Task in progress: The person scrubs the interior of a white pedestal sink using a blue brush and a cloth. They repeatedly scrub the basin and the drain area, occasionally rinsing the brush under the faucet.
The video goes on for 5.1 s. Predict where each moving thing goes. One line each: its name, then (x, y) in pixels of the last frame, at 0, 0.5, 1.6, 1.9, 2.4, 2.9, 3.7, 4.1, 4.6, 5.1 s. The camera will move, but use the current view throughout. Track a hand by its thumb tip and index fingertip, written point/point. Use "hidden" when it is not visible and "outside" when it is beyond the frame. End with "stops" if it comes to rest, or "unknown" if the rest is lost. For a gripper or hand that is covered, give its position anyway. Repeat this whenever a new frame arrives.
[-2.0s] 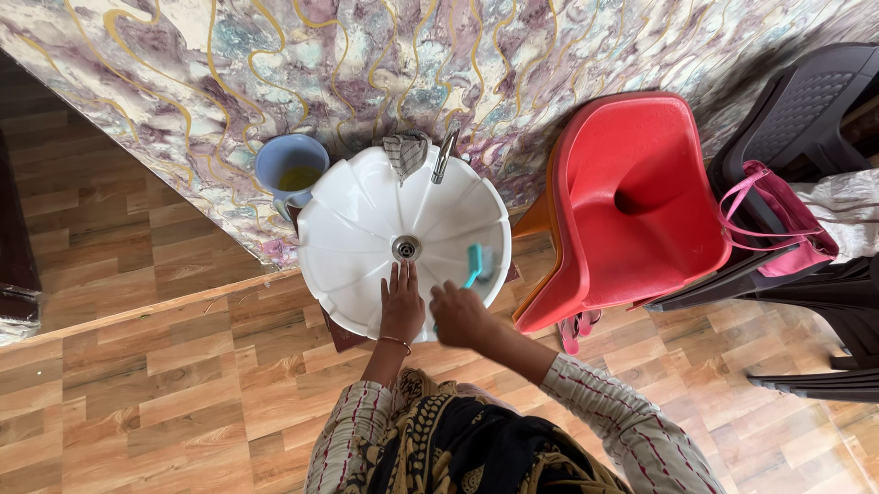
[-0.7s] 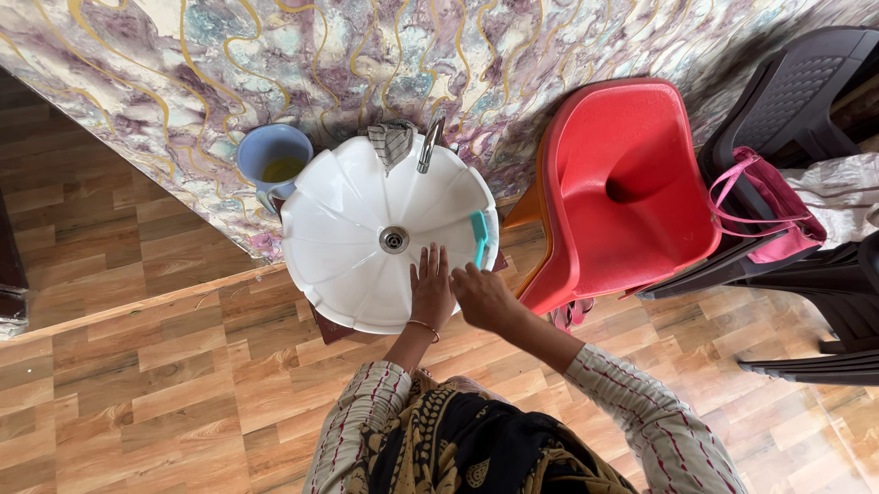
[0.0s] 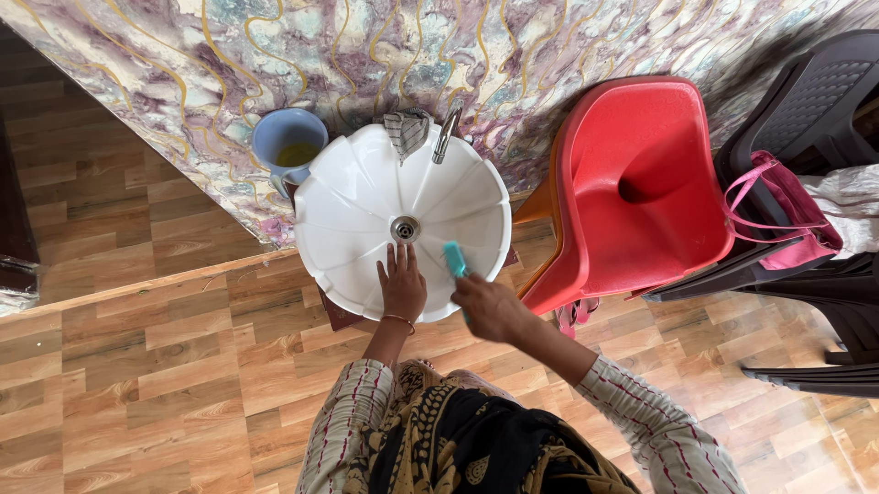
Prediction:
turquoise scrub brush: (459, 270) (457, 263) (431, 274) (423, 274) (416, 288) (411, 280) (410, 269) (409, 265) (411, 278) (417, 281)
right hand: (469, 310)/(464, 305) (459, 307)/(455, 302) (434, 315)/(425, 306) (425, 314)/(413, 304) (432, 316)/(418, 307) (431, 306)/(419, 298) (423, 303)/(413, 294) (425, 299)/(411, 289) (422, 307)/(411, 299) (426, 313)/(416, 304)

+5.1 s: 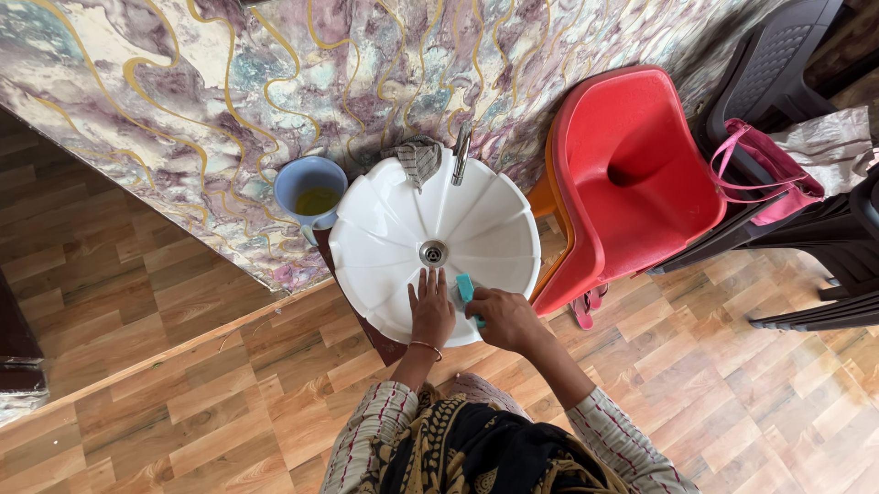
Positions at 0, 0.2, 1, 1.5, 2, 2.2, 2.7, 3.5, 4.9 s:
turquoise scrub brush: (468, 295) (466, 288) (487, 294) (491, 289) (486, 282) (490, 286) (485, 277) (487, 273) (470, 266)
left hand: (446, 301)/(439, 269) (446, 301)/(439, 269) (455, 285)/(434, 263) (453, 289)/(434, 263) (454, 291)/(436, 266) (455, 292)/(435, 266) (456, 290)/(436, 266) (452, 293)/(436, 266) (483, 289)/(468, 264)
right hand: (485, 324)/(472, 318) (480, 321)/(468, 315) (514, 315)/(499, 314) (516, 310)/(503, 309) (513, 306)/(500, 308) (516, 308)/(503, 309) (513, 302)/(501, 304) (513, 290)/(499, 291) (493, 287)/(482, 286)

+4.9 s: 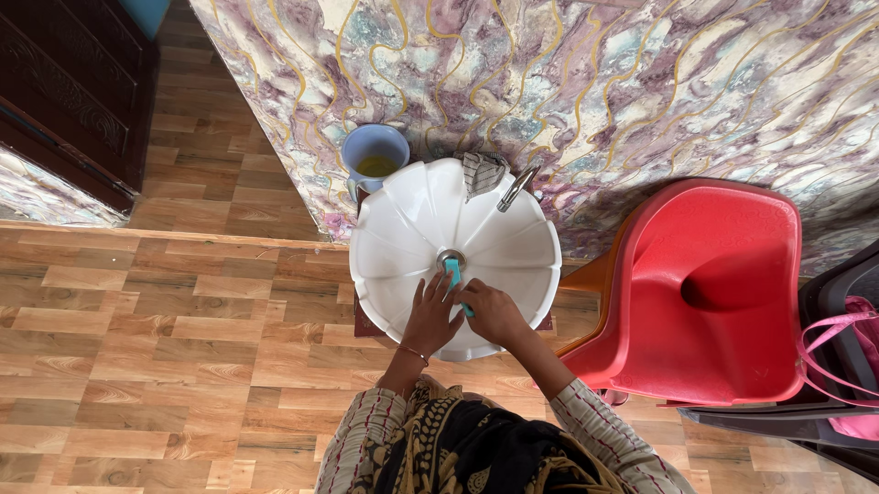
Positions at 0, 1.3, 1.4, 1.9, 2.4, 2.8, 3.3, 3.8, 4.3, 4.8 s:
turquoise scrub brush: (457, 281) (454, 287) (456, 295) (452, 285) (453, 283) (451, 281) (449, 295) (446, 296) (447, 282) (450, 284)
left hand: (463, 310)/(461, 281) (459, 317)/(456, 282) (459, 318)/(456, 282) (458, 318)/(458, 283) (459, 317)/(456, 283) (451, 310)/(453, 279) (446, 310)/(448, 279) (445, 304)/(442, 269) (442, 298)/(444, 265) (432, 297)/(438, 264)
right hand: (468, 311)/(458, 305) (463, 317)/(455, 312) (465, 323)/(457, 319) (461, 320)/(453, 314) (462, 317)/(454, 312) (459, 314)/(450, 309) (455, 328)/(444, 319) (450, 327)/(441, 319) (450, 321)/(437, 304) (459, 314)/(450, 305)

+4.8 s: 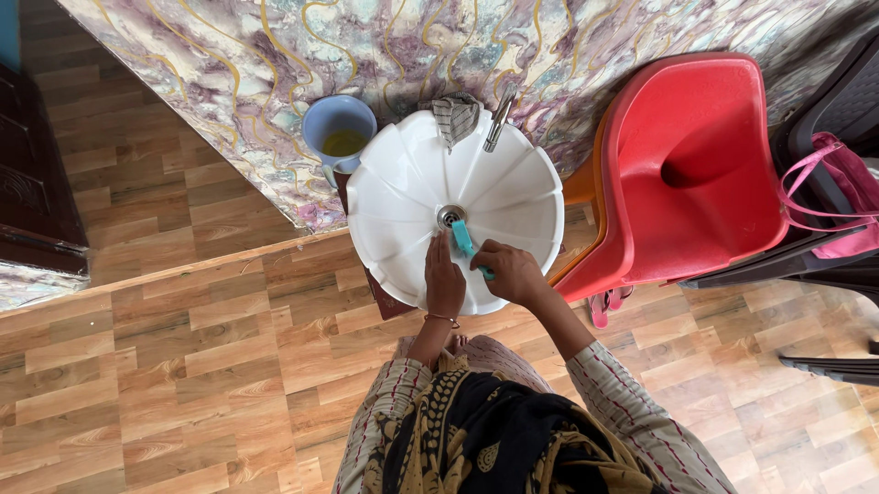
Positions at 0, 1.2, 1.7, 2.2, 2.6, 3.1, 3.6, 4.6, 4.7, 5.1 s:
turquoise scrub brush: (468, 247) (471, 241) (478, 250) (506, 241) (506, 241) (494, 235) stops
left hand: (448, 264)/(444, 230) (453, 265)/(451, 238) (451, 267)/(449, 240) (451, 269)/(445, 243) (453, 268)/(446, 243) (460, 265)/(444, 242) (460, 266)/(445, 242) (474, 266)/(453, 237) stops
right hand: (487, 273)/(474, 268) (484, 280)/(473, 278) (494, 281)/(483, 279) (514, 271)/(505, 270) (528, 269)/(516, 265) (520, 262)/(509, 262) (517, 265)/(508, 265) (514, 259)/(502, 259) (513, 255)/(501, 254) (517, 260)/(505, 260)

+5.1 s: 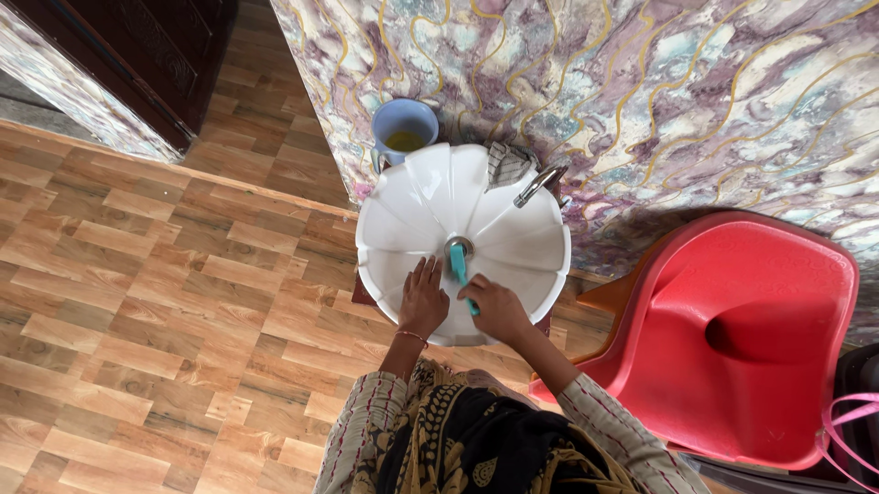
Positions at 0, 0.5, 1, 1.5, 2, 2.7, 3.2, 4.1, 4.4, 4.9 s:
turquoise scrub brush: (461, 273) (459, 288) (457, 278) (443, 272) (433, 270) (436, 273) (442, 260) (433, 267) (427, 256) (422, 265)
left hand: (442, 292)/(437, 259) (443, 290)/(439, 257) (445, 291)/(436, 260) (443, 301)/(453, 279) (431, 309)/(446, 274) (431, 301)/(438, 289) (435, 305)/(456, 273) (432, 307)/(452, 286) stops
right hand: (473, 305)/(461, 298) (469, 322)/(457, 316) (465, 314)/(454, 307) (440, 300)/(432, 288) (434, 303)/(427, 291) (430, 309)/(427, 303) (439, 313)/(446, 298) (438, 315)/(445, 310) stops

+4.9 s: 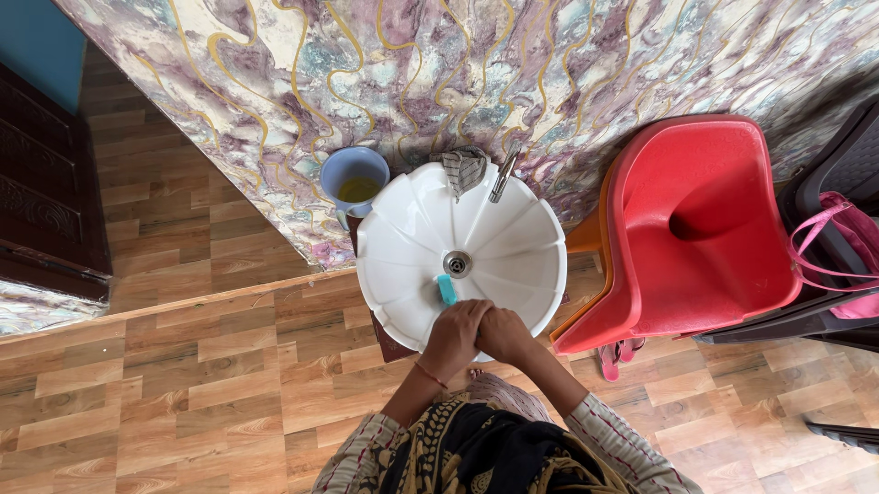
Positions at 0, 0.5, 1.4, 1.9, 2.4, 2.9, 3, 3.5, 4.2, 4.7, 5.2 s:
turquoise scrub brush: (449, 298) (453, 296) (454, 289) (454, 283) (453, 290) (454, 295) (456, 290) (458, 284) (463, 294) (463, 275) (486, 298)
left hand: (478, 333)/(488, 306) (479, 335)/(488, 307) (477, 330)/(486, 302) (476, 319)/(486, 294) (477, 327)/(486, 300) (480, 333)/(487, 305) (478, 330)/(485, 303) (477, 321)/(485, 297) (484, 331)/(490, 303) (476, 320)/(468, 278) (461, 321)/(446, 286)
right hand: (479, 334)/(484, 329) (479, 334)/(484, 329) (478, 330)/(483, 325) (477, 325)/(482, 321) (479, 325)/(483, 321) (480, 332)/(484, 326) (480, 330)/(484, 325) (477, 326)/(482, 323) (481, 333)/(484, 327) (477, 325)/(474, 314) (505, 325)/(492, 323)

